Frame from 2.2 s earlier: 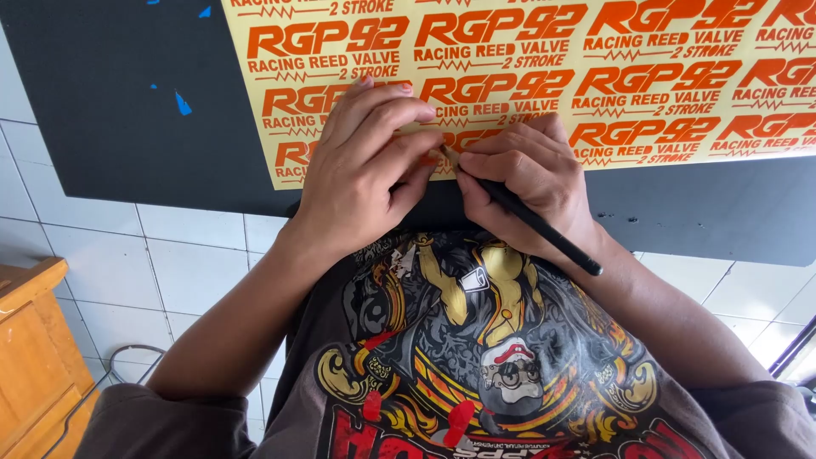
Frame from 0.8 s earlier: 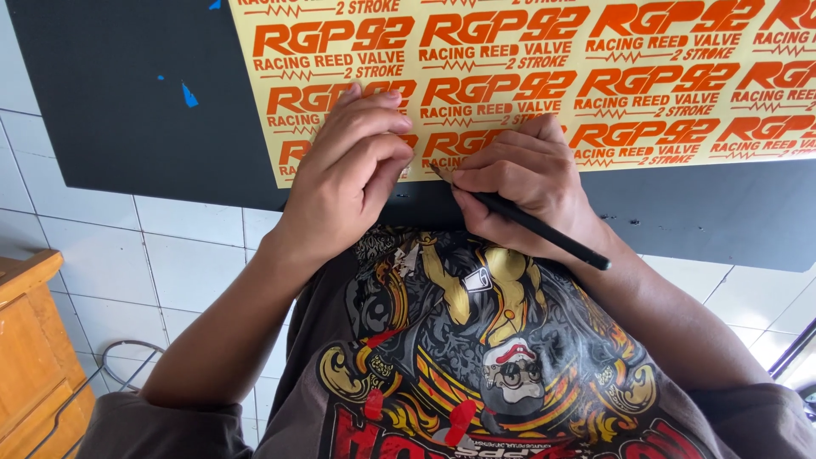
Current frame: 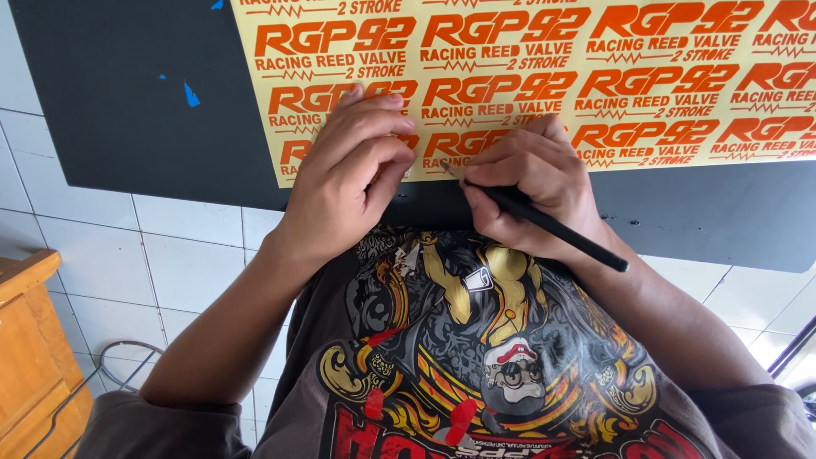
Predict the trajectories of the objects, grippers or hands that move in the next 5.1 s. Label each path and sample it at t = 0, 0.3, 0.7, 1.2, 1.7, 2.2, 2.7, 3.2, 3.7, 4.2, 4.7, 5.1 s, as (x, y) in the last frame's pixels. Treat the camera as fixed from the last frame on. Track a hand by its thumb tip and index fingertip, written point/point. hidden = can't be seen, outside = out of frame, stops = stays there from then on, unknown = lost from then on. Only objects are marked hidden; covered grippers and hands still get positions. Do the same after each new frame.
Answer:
black craft knife: (541, 221) (577, 211) (584, 200) (598, 197) (608, 200) (624, 210) (608, 211) (657, 191) (590, 155) (589, 157) (605, 165) (620, 168)
left hand: (413, 153)/(405, 160) (412, 155)/(406, 163) (488, 140)/(488, 108) (509, 116)/(513, 108) (506, 116)/(515, 95) (538, 112)/(521, 120) (542, 123)/(543, 120) (481, 75)/(479, 74) (502, 99)/(505, 89) (515, 74)/(524, 55) (524, 74)/(532, 62) (533, 75)/(544, 61)
right hand: (467, 184)/(479, 184) (522, 152)/(538, 151) (528, 144)/(544, 151) (528, 144)/(546, 151) (551, 141)/(569, 149) (561, 154)/(574, 159) (556, 149)/(566, 155) (599, 138)/(621, 135) (543, 103)/(558, 100) (536, 102)/(550, 102) (562, 100)/(575, 111) (559, 106)/(573, 119)

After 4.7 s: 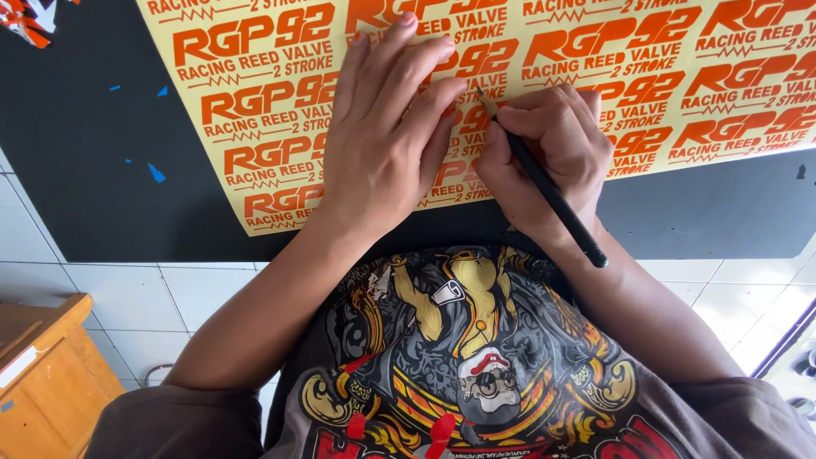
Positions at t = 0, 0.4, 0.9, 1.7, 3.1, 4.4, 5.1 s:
black craft knife: (542, 179) (552, 182) (512, 179) (520, 178) (605, 128) (545, 97) (599, 105)
left hand: (454, 102)/(458, 90) (459, 104)/(468, 90) (403, 87)/(405, 86) (410, 101)/(408, 112) (463, 50)/(461, 64) (467, 38)/outside (441, 20)/(433, 24)
right hand: (495, 121)/(507, 131) (489, 129)/(503, 139) (458, 123)/(464, 126) (447, 142)/(459, 143) (549, 78)/(568, 53) (500, 55)/(504, 35) (539, 68)/(539, 44)

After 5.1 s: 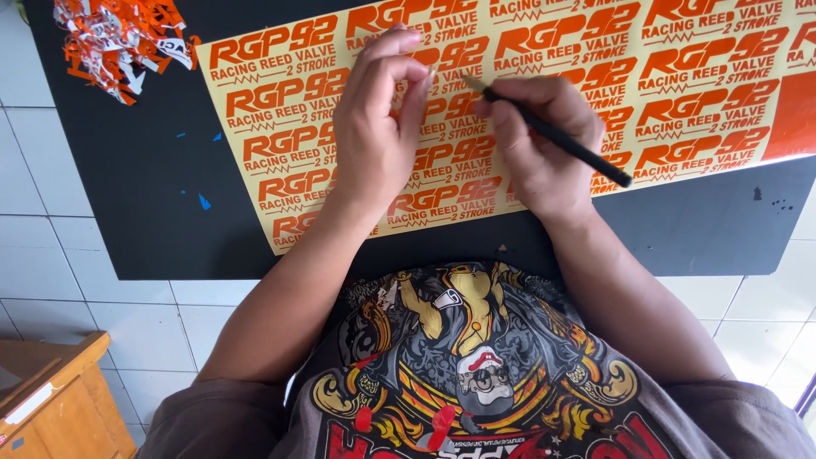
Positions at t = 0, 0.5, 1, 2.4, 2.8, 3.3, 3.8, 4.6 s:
black craft knife: (548, 130) (485, 134) (481, 138) (494, 152) (501, 154) (496, 149) (502, 153) (482, 151)
left hand: (425, 74)/(419, 77) (383, 68)/(379, 63) (420, 91)/(413, 65) (430, 105)/(429, 86) (403, 87)/(402, 90) (427, 112)/(425, 84) (399, 88)/(399, 90) (406, 110)/(411, 97)
right hand: (498, 105)/(499, 88) (444, 103)/(453, 97) (446, 101)/(451, 91) (453, 124)/(457, 117) (450, 128)/(453, 117) (457, 123)/(458, 115) (451, 128)/(456, 118) (435, 128)/(438, 118)

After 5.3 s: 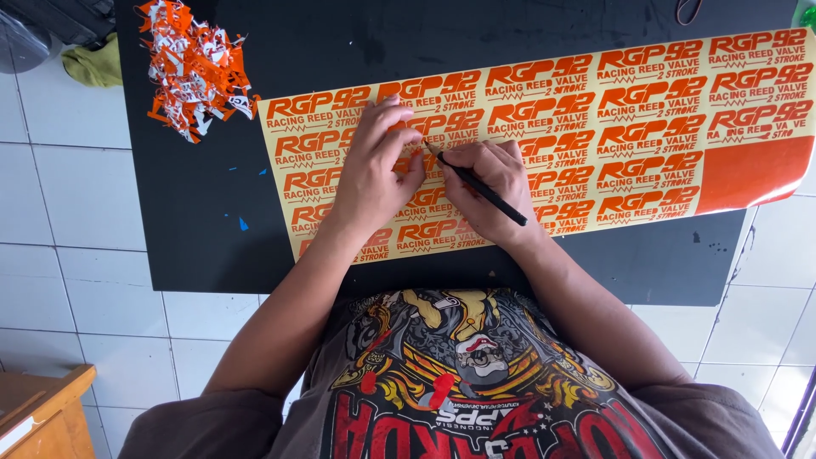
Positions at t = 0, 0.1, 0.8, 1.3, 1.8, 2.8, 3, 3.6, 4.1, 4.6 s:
black craft knife: (476, 185) (477, 185) (479, 182) (471, 176) (469, 181) (487, 171) (489, 139) (465, 140) (475, 141) (506, 136)
left hand: (419, 153)/(419, 145) (422, 155)/(423, 144) (396, 121)/(393, 117) (417, 136)/(415, 121) (418, 139)/(423, 127) (413, 132)/(407, 132) (420, 136)/(416, 123) (421, 138)/(409, 97) (405, 120)/(402, 113) (431, 100)/(428, 81)
right hand: (441, 168)/(445, 159) (443, 168)/(445, 158) (444, 161)/(450, 145) (440, 150)/(442, 146) (439, 153)/(439, 149) (441, 156)/(445, 145) (453, 118)/(456, 106) (434, 117)/(436, 108) (425, 128)/(427, 118) (476, 113)/(483, 105)

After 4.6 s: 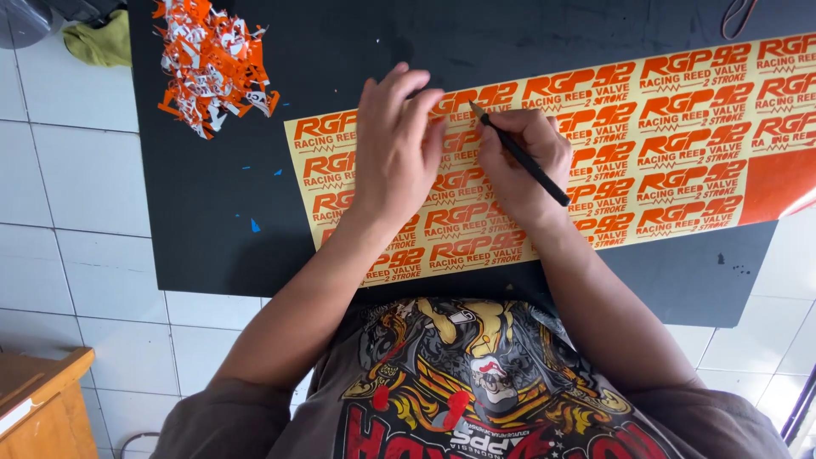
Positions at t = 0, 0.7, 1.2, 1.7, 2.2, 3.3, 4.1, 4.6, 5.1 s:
black craft knife: (519, 153) (526, 158) (528, 158) (527, 157) (538, 169) (553, 177) (549, 178) (543, 178) (559, 184)
left hand: (440, 117)/(437, 98) (454, 111)/(454, 114) (465, 119)/(471, 100) (463, 119)/(482, 96) (457, 113)/(455, 118) (459, 119)/(457, 126) (459, 134)/(491, 116) (476, 134)/(486, 121) (477, 131)/(472, 134)
right hand: (486, 130)/(494, 122) (485, 138)/(490, 131) (502, 128)/(507, 126) (502, 128)/(507, 126) (504, 140)/(510, 141) (516, 149)/(520, 140) (516, 150)/(521, 147) (514, 152)/(518, 150) (522, 155)/(526, 154)

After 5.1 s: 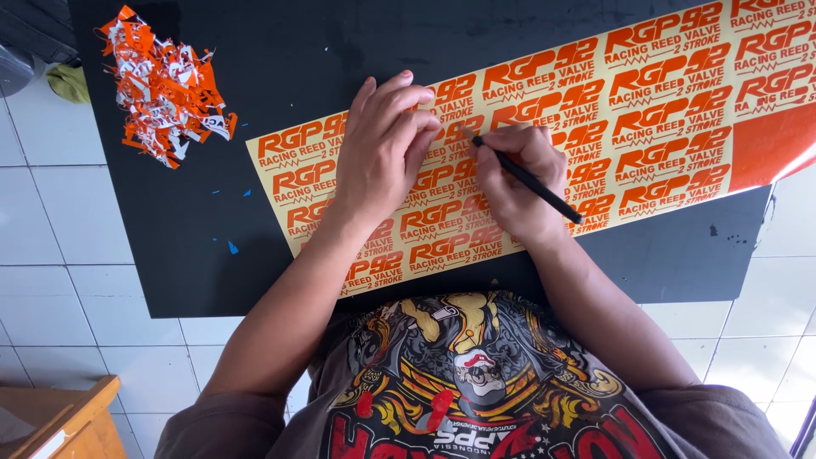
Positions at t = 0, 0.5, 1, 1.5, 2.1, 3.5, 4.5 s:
black craft knife: (523, 175) (511, 168) (504, 162) (515, 170) (574, 145) (556, 230) (483, 289)
yellow sticker sheet with orange logos: (546, 148) (546, 148) (546, 148) (546, 148) (527, 158) (475, 156) (497, 170)
left hand: (435, 129)/(430, 132) (438, 129)/(444, 103) (436, 127)/(441, 110) (430, 126)/(428, 128) (278, 169)/(279, 169) (262, 237)/(264, 239) (427, 246)/(430, 233)
right hand: (482, 148)/(486, 147) (477, 142)/(481, 138) (469, 139)/(476, 137) (470, 154)/(473, 148) (539, 121)/(539, 121) (517, 199)/(527, 187) (442, 264)/(447, 256)

